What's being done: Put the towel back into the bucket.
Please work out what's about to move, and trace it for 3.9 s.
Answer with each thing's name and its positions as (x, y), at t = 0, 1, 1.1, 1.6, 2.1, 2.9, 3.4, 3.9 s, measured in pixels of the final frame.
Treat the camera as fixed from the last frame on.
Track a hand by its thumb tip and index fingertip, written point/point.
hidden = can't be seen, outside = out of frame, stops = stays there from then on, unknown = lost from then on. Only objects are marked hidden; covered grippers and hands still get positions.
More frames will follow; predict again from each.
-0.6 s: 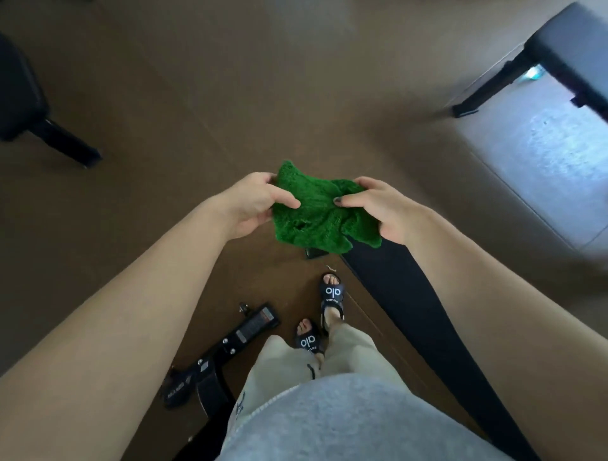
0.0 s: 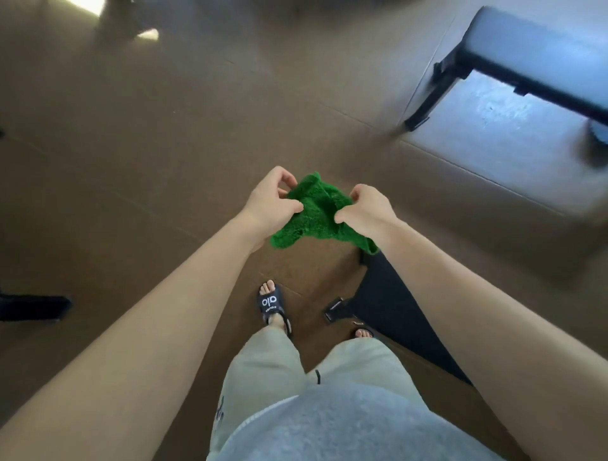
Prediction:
green towel: (319, 213) outside outside outside outside outside outside outside
left hand: (299, 204)/(295, 187) outside outside outside outside outside outside outside
right hand: (338, 217)/(348, 206) outside outside outside outside outside outside outside

